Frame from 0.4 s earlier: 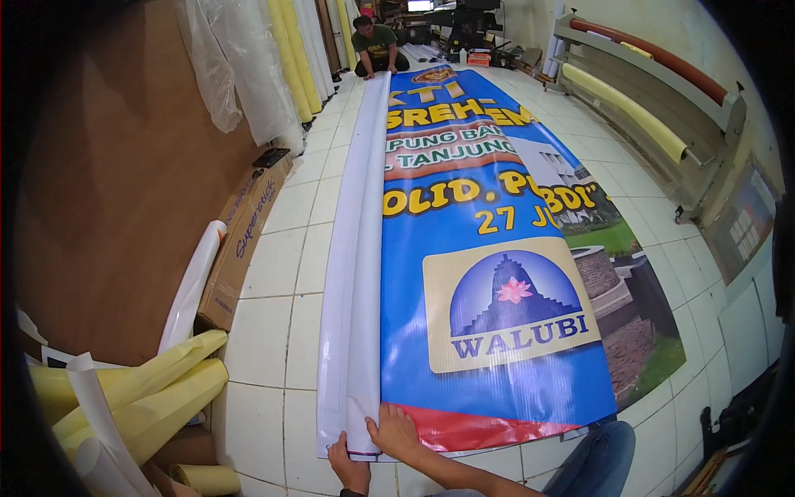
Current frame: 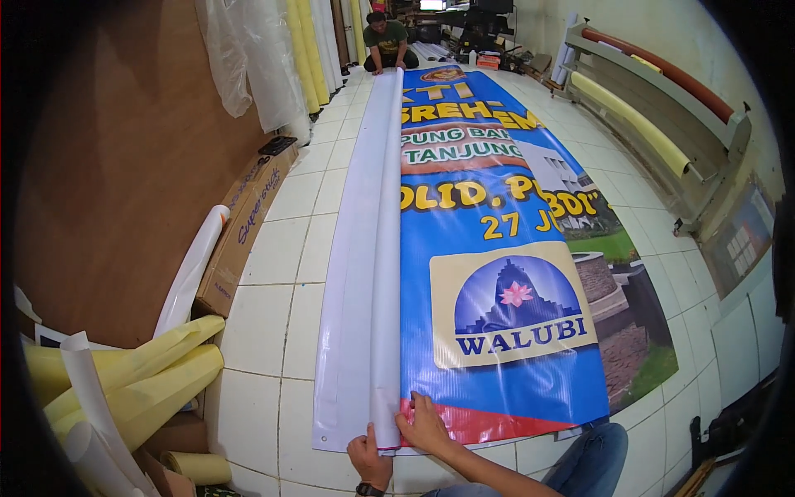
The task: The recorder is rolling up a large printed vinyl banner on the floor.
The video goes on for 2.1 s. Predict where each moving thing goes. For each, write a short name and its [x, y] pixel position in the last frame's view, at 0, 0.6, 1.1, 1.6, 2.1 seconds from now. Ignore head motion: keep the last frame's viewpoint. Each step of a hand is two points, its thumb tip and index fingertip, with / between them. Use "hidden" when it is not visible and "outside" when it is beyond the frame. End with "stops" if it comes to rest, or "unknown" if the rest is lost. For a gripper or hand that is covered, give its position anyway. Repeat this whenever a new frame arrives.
blue printed vinyl banner: [445, 248] [440, 253] [456, 251] [460, 254] [446, 254]
left hand: [387, 444]/[370, 427] [427, 449]/[414, 427] [473, 446]/[463, 419] [495, 449]/[500, 421] [401, 442]/[391, 421]
right hand: [395, 415]/[416, 392] [427, 411]/[453, 384] [461, 407]/[492, 379] [489, 400]/[518, 379] [420, 435]/[437, 405]

